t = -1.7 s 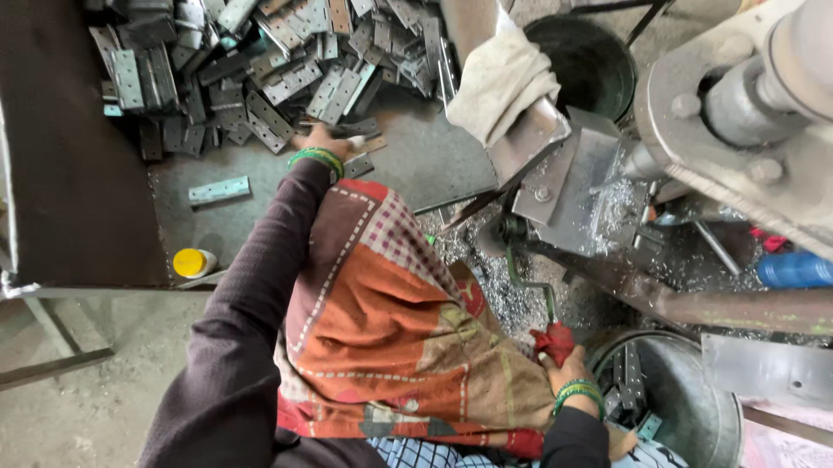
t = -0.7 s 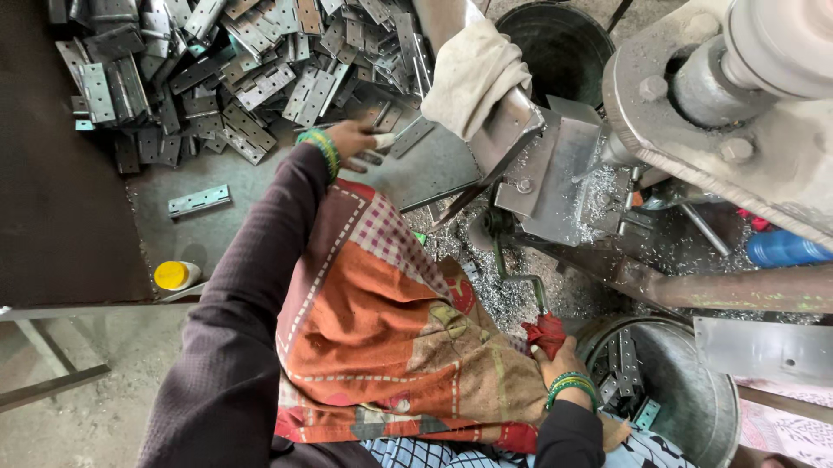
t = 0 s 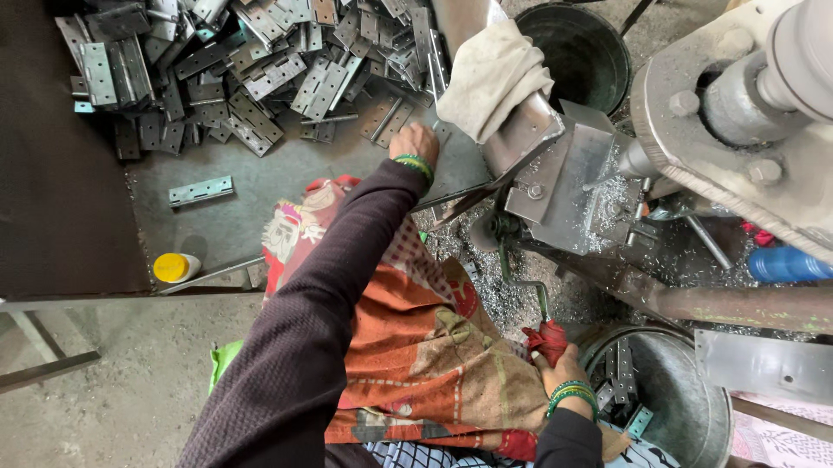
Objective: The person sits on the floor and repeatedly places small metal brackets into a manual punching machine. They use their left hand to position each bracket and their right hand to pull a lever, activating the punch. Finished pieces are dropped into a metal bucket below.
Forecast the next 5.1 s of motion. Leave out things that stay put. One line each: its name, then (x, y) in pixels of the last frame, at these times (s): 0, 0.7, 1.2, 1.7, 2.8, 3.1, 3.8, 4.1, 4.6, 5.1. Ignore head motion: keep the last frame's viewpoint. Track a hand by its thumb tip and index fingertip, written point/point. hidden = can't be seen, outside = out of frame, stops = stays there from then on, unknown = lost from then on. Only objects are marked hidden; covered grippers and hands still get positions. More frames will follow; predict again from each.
grey steel hinge: (436, 134) (440, 142) (443, 143) (456, 174) (562, 207) (565, 200) (563, 200) (564, 199) (568, 187) (571, 185)
left hand: (431, 139)/(425, 136) (443, 151)/(439, 141) (434, 149)/(431, 132) (440, 180)/(441, 172) (556, 241)/(556, 203) (556, 233)/(558, 201) (544, 236)/(552, 211) (547, 231)/(556, 204) (552, 222)/(558, 200) (554, 220)/(561, 198)

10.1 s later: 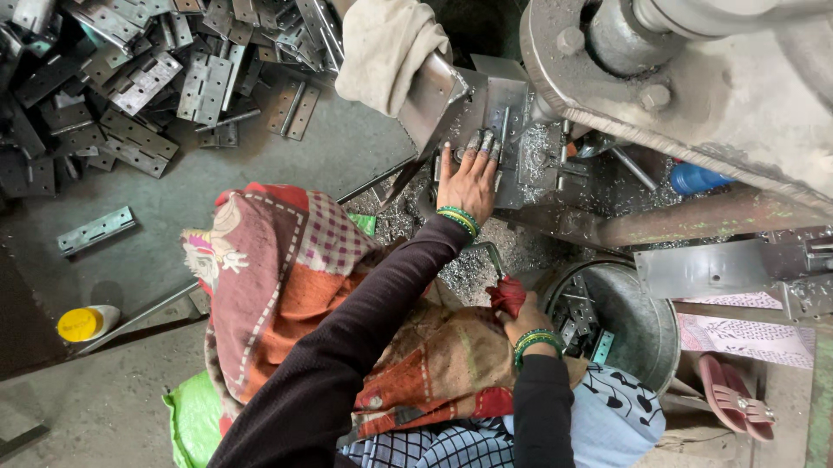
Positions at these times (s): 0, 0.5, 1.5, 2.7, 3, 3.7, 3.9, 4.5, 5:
grey steel hinge: (498, 131) (499, 132) (498, 141) (497, 129) (497, 130) (497, 127) (499, 127) (502, 115) (503, 115)
left hand: (487, 182)/(489, 158) (490, 182)/(491, 157) (488, 190)/(489, 166) (490, 177)/(489, 151) (490, 175)/(491, 146) (488, 175)/(490, 148) (488, 180)/(489, 152) (492, 164)/(495, 138) (491, 164)/(493, 137)
right hand: (501, 314)/(526, 297) (512, 312)/(538, 297) (500, 305)/(510, 280) (502, 309)/(525, 293) (515, 310)/(540, 294) (510, 310)/(532, 297) (491, 299)/(511, 284) (500, 310)/(524, 294) (509, 310)/(532, 296)

